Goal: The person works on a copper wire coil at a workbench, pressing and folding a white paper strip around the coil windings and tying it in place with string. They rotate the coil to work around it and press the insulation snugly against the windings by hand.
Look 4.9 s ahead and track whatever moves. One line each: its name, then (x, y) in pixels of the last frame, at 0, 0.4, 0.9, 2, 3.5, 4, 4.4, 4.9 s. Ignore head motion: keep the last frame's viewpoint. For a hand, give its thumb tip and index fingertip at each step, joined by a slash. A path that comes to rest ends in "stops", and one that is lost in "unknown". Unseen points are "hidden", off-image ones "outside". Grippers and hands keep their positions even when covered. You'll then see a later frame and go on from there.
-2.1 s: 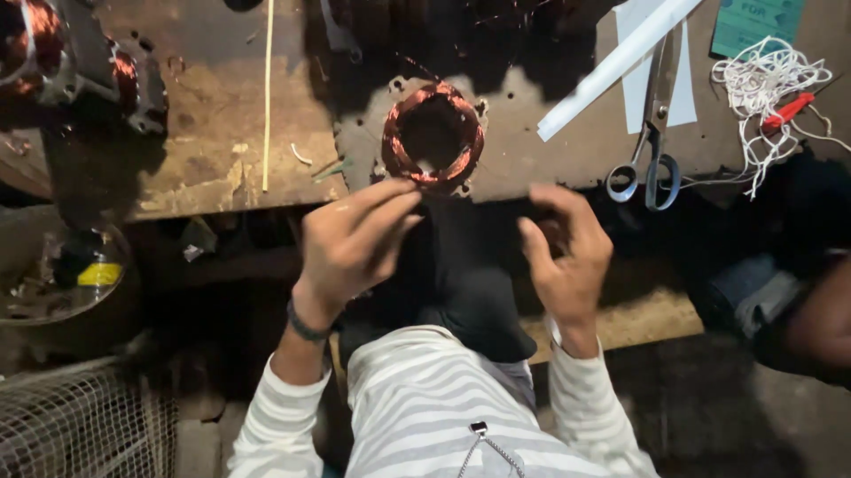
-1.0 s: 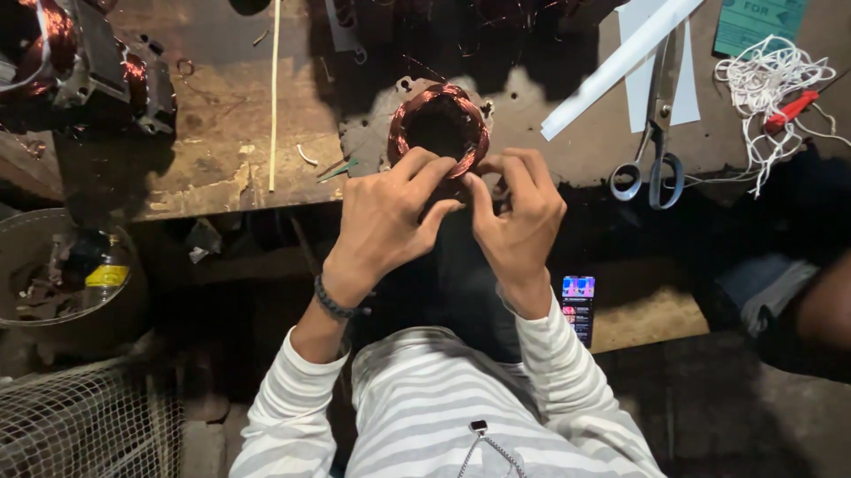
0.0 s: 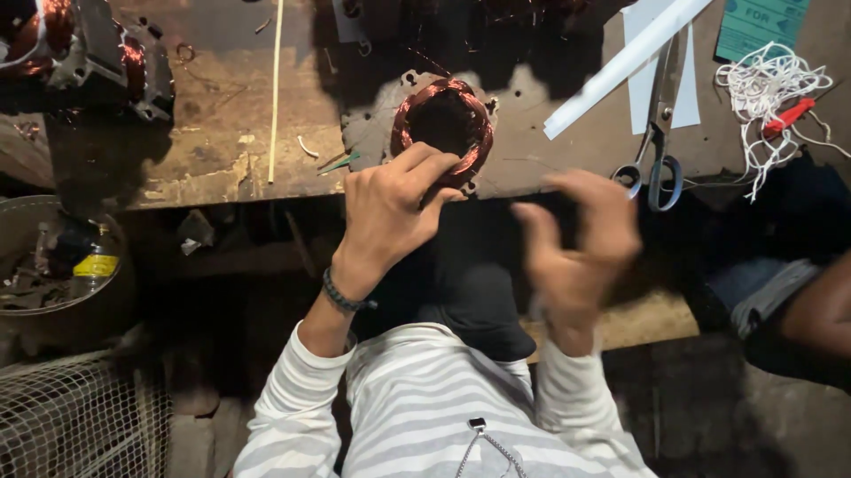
copper-wound stator coil: (443, 131) (442, 134) (444, 131) (452, 134) (413, 115) (459, 140) (486, 119) (463, 127)
left hand: (462, 194)/(457, 162) (458, 196)/(455, 163) (461, 213)/(470, 171) (476, 179)/(383, 122) (399, 288)/(400, 277) (475, 157)/(450, 50) (478, 104)/(490, 91) (469, 121)/(472, 112)
right hand: (539, 198)/(563, 188) (458, 190)/(471, 188) (469, 316)/(486, 321) (526, 184)/(522, 163) (376, 135)/outside (500, 46)/(470, 78) (451, 173)/(450, 152) (495, 95)/(497, 86)

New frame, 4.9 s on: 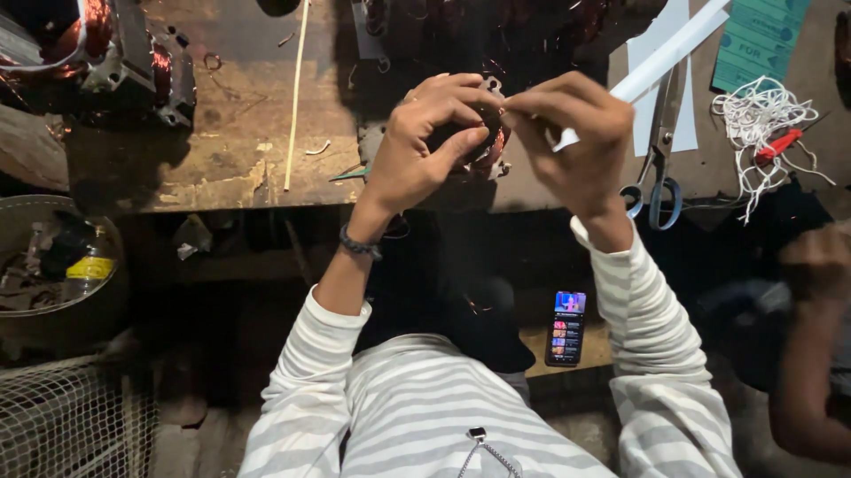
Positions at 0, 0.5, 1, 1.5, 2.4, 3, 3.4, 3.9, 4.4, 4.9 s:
copper-wound stator coil: (476, 141) (484, 139) (483, 140) (467, 130) (466, 143) (445, 146) (457, 150) (464, 145) (464, 144) (459, 140)
narrow white paper strip: hidden (528, 195) (634, 162) (558, 177) (547, 251) (487, 228) (488, 206) (463, 184) (446, 178) (439, 174)
left hand: (482, 135)/(484, 127) (489, 143)/(485, 145) (491, 136)/(482, 137) (469, 211)/(445, 69) (481, 175)/(483, 136) (408, 184)/(400, 108) (420, 168)/(434, 142) (433, 168)/(434, 144) (429, 156)/(429, 140) (427, 147)/(454, 130)
right hand: (508, 112)/(511, 104) (498, 155)/(502, 150) (587, 115)/(578, 112) (544, 217)/(551, 188) (552, 246)/(528, 233) (493, 202)/(501, 201) (502, 205)/(499, 195) (477, 183)/(481, 180) (459, 184)/(462, 178) (444, 173)/(448, 166)

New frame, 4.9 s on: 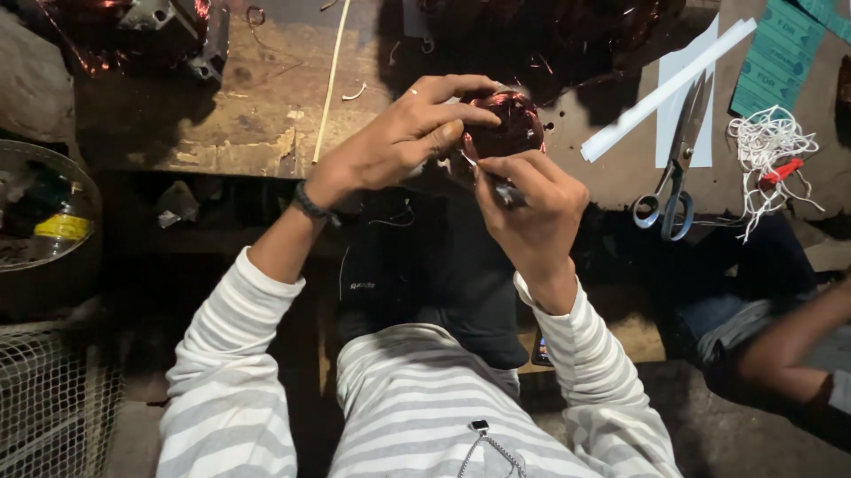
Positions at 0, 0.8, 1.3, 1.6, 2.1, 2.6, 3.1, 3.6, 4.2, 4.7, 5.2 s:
narrow white paper strip: (476, 166) (503, 179) (495, 177) (497, 186) (525, 186) (506, 204) (506, 211) (515, 193) (538, 163) (552, 155) (521, 188)
left hand: (465, 137)/(492, 124) (485, 163)/(502, 123) (483, 166)/(493, 138) (481, 174)/(487, 144) (488, 191)/(502, 163) (478, 173)/(485, 160) (488, 190)/(488, 180) (485, 197)/(496, 181) (499, 192)/(497, 178) (505, 221)/(483, 167) (478, 185)/(494, 158)
right hand: (481, 166)/(488, 159) (532, 192)/(534, 187) (519, 185)/(523, 176) (532, 191)/(521, 187) (477, 226)/(564, 102) (465, 207)/(571, 126) (528, 215)/(528, 207) (555, 197)/(543, 185) (576, 135)/(563, 134) (565, 189)/(575, 148) (520, 208)/(541, 182)

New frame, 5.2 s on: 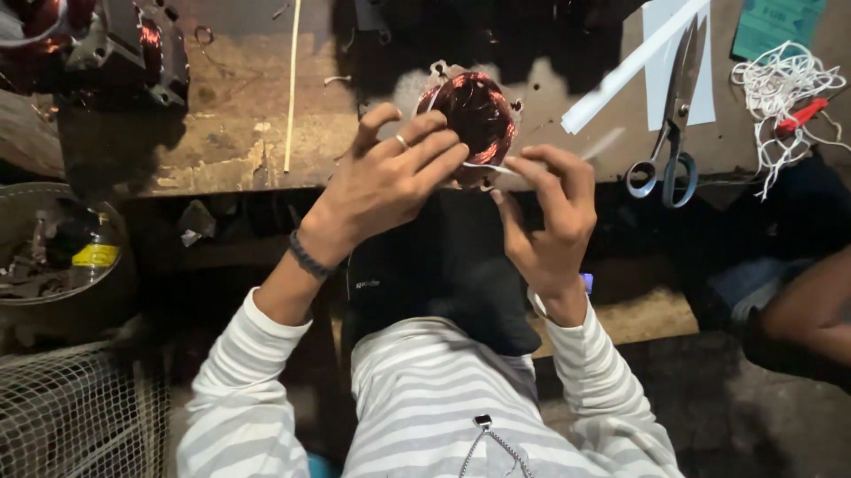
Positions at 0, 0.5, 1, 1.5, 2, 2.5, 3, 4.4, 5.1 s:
narrow white paper strip: (495, 169) (498, 170) (490, 184) (499, 159) (523, 124) (511, 127) (502, 136) (489, 163) (485, 159)
left hand: (451, 171)/(462, 140) (448, 157)/(451, 144) (477, 169)/(469, 159) (475, 177)/(471, 161) (481, 167)/(469, 162) (476, 163)/(468, 158) (451, 186)/(439, 126) (454, 163)/(449, 151) (453, 163)/(431, 152)
right hand: (499, 190)/(513, 160) (448, 208)/(524, 82) (505, 193)/(512, 181) (554, 137)/(528, 126) (559, 87)/(553, 97) (536, 99)/(529, 98) (511, 172)/(519, 129) (535, 173)/(509, 160) (529, 166)/(512, 155)

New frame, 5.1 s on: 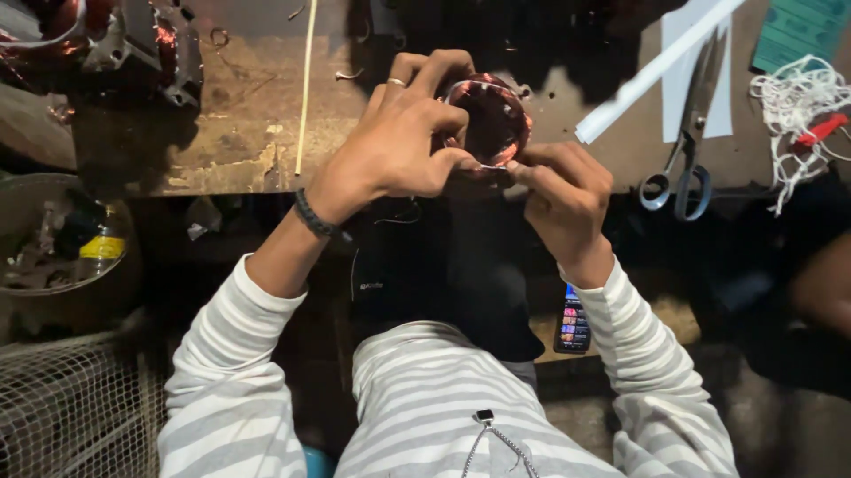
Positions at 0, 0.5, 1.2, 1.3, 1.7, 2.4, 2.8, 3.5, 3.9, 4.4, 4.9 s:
narrow white paper strip: (493, 166) (501, 168) (493, 188) (491, 190) (487, 187) (497, 181) (509, 159) (521, 123) (497, 162) (497, 165) (504, 164)
left hand: (461, 169)/(440, 157) (459, 178)/(474, 145) (445, 181)/(470, 158) (446, 180)/(469, 158) (452, 166)/(465, 150) (477, 180)/(474, 162) (482, 183)/(480, 160) (491, 176)/(477, 160) (464, 183)/(450, 142) (472, 178)/(480, 143) (462, 165)/(477, 140)
right hand: (537, 174)/(520, 162) (458, 213)/(507, 74) (445, 208)/(527, 100) (444, 208)/(526, 103) (443, 198)/(526, 102) (546, 189)/(531, 177) (549, 141)/(543, 132) (550, 111)/(551, 94) (523, 180)/(533, 149) (499, 188)/(546, 134) (467, 202)/(546, 83)

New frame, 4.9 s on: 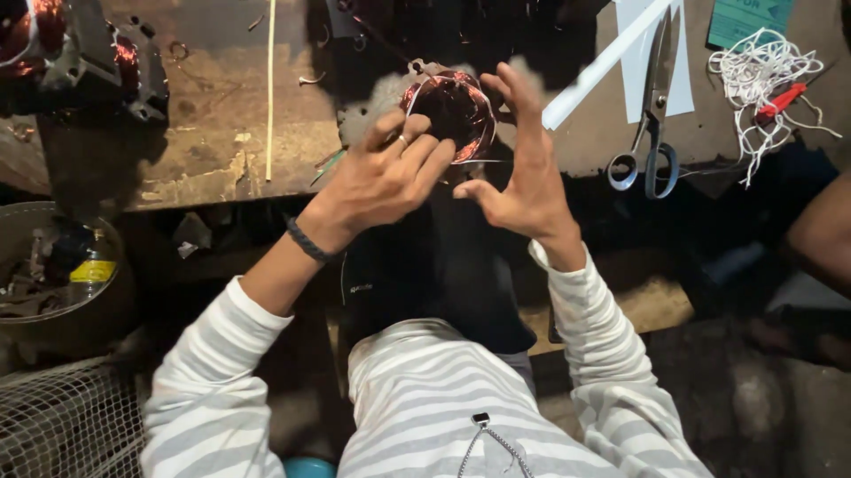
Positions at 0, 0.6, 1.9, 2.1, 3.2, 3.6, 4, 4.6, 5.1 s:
copper-wound stator coil: (449, 119) (454, 128) (462, 131) (460, 130) (449, 131) (436, 134) (423, 131) stops
narrow white paper strip: (476, 161) (480, 176) (496, 128) (493, 123) (480, 110) (419, 146) (443, 94) stops
left hand: (435, 165)/(447, 139) (458, 180)/(457, 168) (476, 179)/(466, 179) (476, 184)/(463, 183) (433, 178)/(447, 161) (406, 206)/(425, 184) (433, 215)/(457, 181) (312, 213)/(307, 169) (409, 221)/(423, 193)
right hand: (442, 201)/(505, 78) (488, 183)/(510, 159) (485, 152)/(506, 103) (484, 150)/(497, 110) (484, 134)/(496, 77) (541, 160)/(519, 56) (432, 188)/(423, 154) (398, 138)/(384, 55) (451, 102)/(417, 46)

